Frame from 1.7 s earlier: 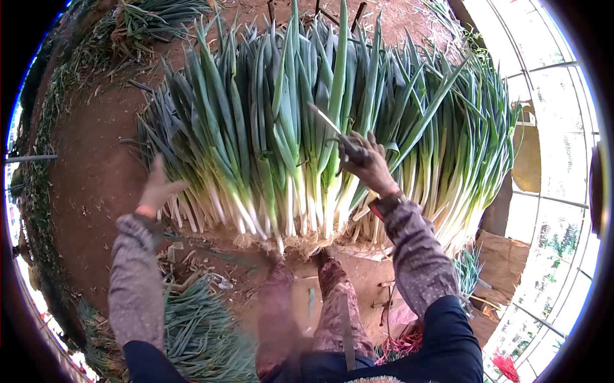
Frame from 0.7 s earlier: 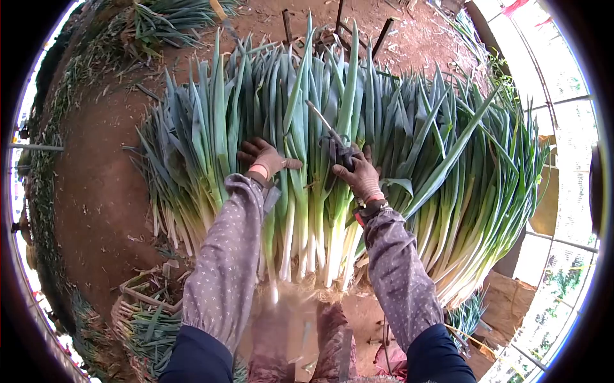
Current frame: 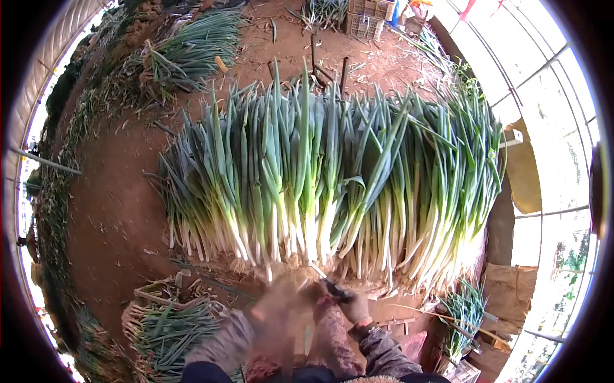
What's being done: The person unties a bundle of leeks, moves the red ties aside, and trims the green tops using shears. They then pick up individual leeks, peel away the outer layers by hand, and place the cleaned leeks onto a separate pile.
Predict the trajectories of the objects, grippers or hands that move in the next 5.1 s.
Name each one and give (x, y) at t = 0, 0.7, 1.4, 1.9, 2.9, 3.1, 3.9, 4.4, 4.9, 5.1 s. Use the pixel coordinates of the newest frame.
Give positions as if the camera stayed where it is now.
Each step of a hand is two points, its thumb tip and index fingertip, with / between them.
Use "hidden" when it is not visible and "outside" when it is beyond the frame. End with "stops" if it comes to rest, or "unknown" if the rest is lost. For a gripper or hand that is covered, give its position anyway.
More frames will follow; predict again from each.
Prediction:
black air blow gun with metal nozzle and yellow hose: (334, 287) (350, 380) (396, 373) (358, 370) outside outside outside outside outside outside
left hand: (305, 293)/(293, 275) outside/(354, 371) outside outside outside outside outside outside outside outside
right hand: (332, 296)/(338, 290) outside/(359, 370) outside/(403, 378) (365, 377)/(368, 371) outside outside outside outside outside outside

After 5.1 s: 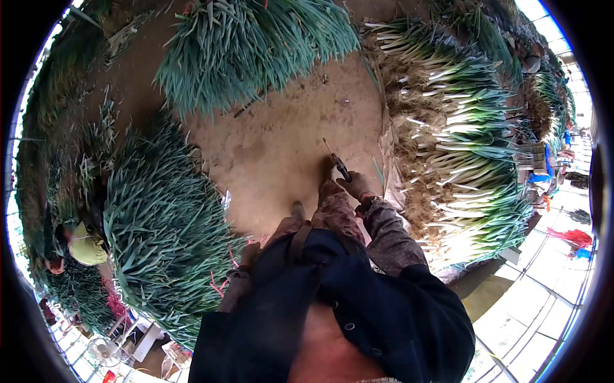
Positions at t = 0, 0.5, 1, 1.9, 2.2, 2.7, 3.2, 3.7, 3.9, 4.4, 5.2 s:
black air blow gun with metal nozzle and yellow hose: (341, 167) (370, 113) (392, 71) (387, 49) (382, 43) (396, 88) (362, 46) (329, 74) (333, 91) (299, 132) (320, 126)
small wooden stool with pink cushion: hidden hidden hidden hidden hidden hidden (356, 238) (356, 238) (356, 238) (356, 238) (351, 226)
left hand: (264, 248)/(258, 248) (284, 190)/(279, 192) (284, 138)/(279, 142) (265, 78)/(263, 83) (266, 73)/(265, 79) (272, 67)/(270, 72) (283, 70)/(283, 73) (336, 66)/(334, 75) (331, 94)/(336, 90) (304, 127)/(300, 129) (321, 130)/(320, 131)
right hand: (338, 178)/(348, 179) (365, 121)/(371, 126) (385, 75)/(386, 84) (378, 52)/(381, 62) (376, 44)/(376, 53) (392, 84)/(387, 93) (355, 47)/(356, 55) (328, 87)/(342, 82) (340, 102)/(347, 102) (372, 197)/(375, 201) (361, 214)/(360, 213)

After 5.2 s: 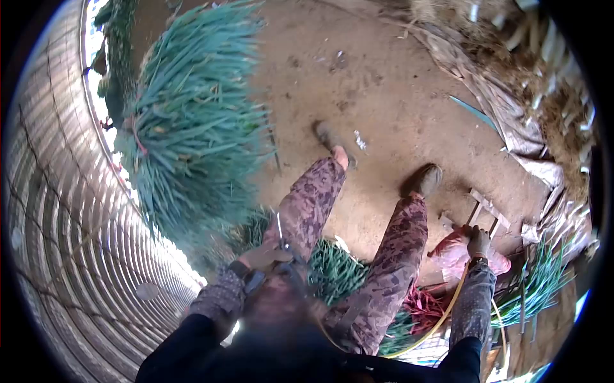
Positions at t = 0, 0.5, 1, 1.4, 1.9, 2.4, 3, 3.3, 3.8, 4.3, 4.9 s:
black air blow gun with metal nozzle and yellow hose: (285, 253) (267, 261) (240, 240) (195, 230) (83, 208) (82, 86) outside (112, 7) outside outside outside
small wooden stool with pink cushion: (469, 249) (448, 152) (314, 94) (295, 83) (295, 83) (295, 83) (295, 83) (295, 83) (302, 76) (310, 65) hidden
left hand: (288, 262)/(292, 256) (270, 262)/(280, 259) (238, 241)/(247, 239) (192, 224)/(200, 228) (76, 210)/(80, 200) (66, 126)/(79, 116) (93, 80)/(107, 82) (135, 77)/(148, 78) (235, 61)/(241, 60) (257, 41)/(264, 42) (256, 37)/(263, 37)
right hand: (475, 234)/(475, 229) (417, 156)/(413, 150) (259, 113)/(258, 109) (281, 209)/(311, 199) (93, 233)/(70, 190) (77, 99)/(80, 82) outside (105, 17)/(113, 10) outside (170, 1)/outside outside

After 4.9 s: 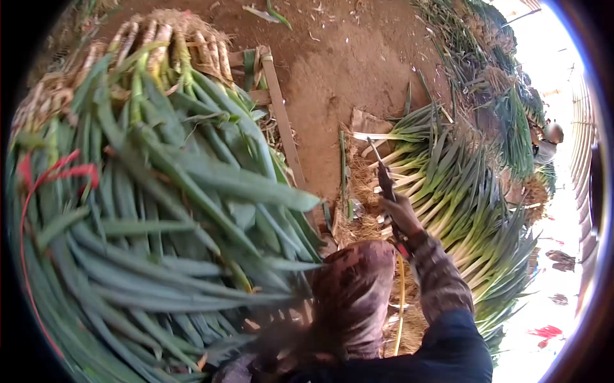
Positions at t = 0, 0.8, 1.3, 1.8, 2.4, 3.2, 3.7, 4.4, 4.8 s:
black air blow gun with metal nozzle and yellow hose: (386, 182) (419, 165) (418, 132) (439, 154) (443, 125) (425, 174) (414, 201) (435, 297) (351, 340)
left hand: (300, 315)/(297, 309) (302, 330)/(297, 324) (292, 332)/(292, 326) (320, 321)/(318, 316) (322, 321)/(321, 315) (327, 374)/(325, 364) (336, 364)/(331, 354) (374, 372)/(360, 342) (364, 358)/(354, 340)
right hand: (380, 200)/(381, 204) (413, 170)/(410, 181) (411, 138)/(412, 147) (432, 158)/(431, 169) (435, 129)/(435, 142) (418, 181)/(411, 193) (409, 212)/(402, 223) (414, 321)/(405, 313) (342, 358)/(348, 325)

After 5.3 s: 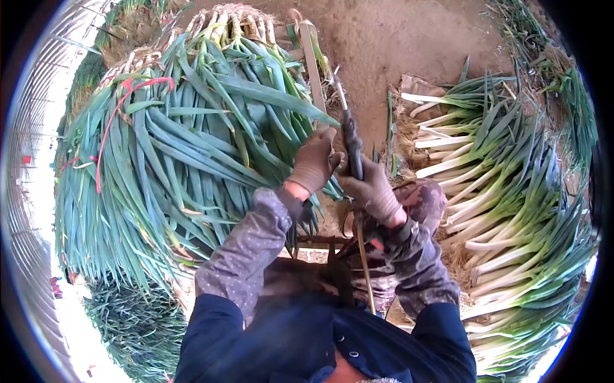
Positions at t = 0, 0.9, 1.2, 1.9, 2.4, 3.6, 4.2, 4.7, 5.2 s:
black air blow gun with metal nozzle and yellow hose: (351, 141) (470, 111) (396, 182) (339, 121) (378, 154) (349, 161) (377, 101) (409, 120) (319, 207)
left hand: (335, 155)/(330, 130) (310, 152)/(308, 152) (316, 155)/(313, 152) (316, 150)/(315, 148) (317, 149)/(316, 148) (316, 149)/(315, 149) (317, 151)/(316, 152) (308, 188)/(307, 184) (291, 214)/(289, 204)
right hand: (341, 181)/(342, 168) (454, 149)/(443, 130) (391, 206)/(388, 200) (335, 136)/(338, 139) (370, 166)/(369, 168) (349, 176)/(348, 176) (369, 115)/(373, 121) (397, 137)/(396, 145) (308, 246)/(313, 217)

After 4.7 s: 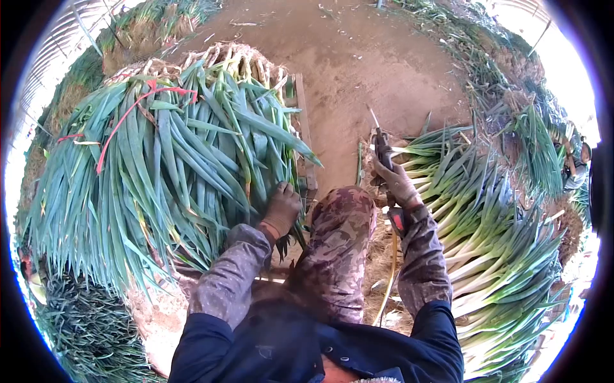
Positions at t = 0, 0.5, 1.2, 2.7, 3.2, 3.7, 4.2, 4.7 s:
black air blow gun with metal nozzle and yellow hose: (383, 151) (325, 202) (323, 136) (328, 134) (339, 129) (358, 116) (314, 203) (299, 239)
single leek with yellowed outer skin: hidden hidden (290, 113) (296, 130) (298, 132) (282, 90) (276, 181) (277, 191)
left hand: (297, 209)/(296, 206) (280, 232)/(277, 224) (300, 128)/(300, 123) (294, 137)/(294, 134) (298, 136)/(293, 135) (287, 88)/(280, 82) (281, 195)/(272, 191) (277, 197)/(275, 195)
right hand: (375, 163)/(372, 171) (316, 232)/(317, 214) (317, 155)/(317, 155) (323, 153)/(322, 147) (332, 149)/(333, 149) (349, 135)/(344, 127) (311, 226)/(314, 203) (301, 260)/(305, 238)

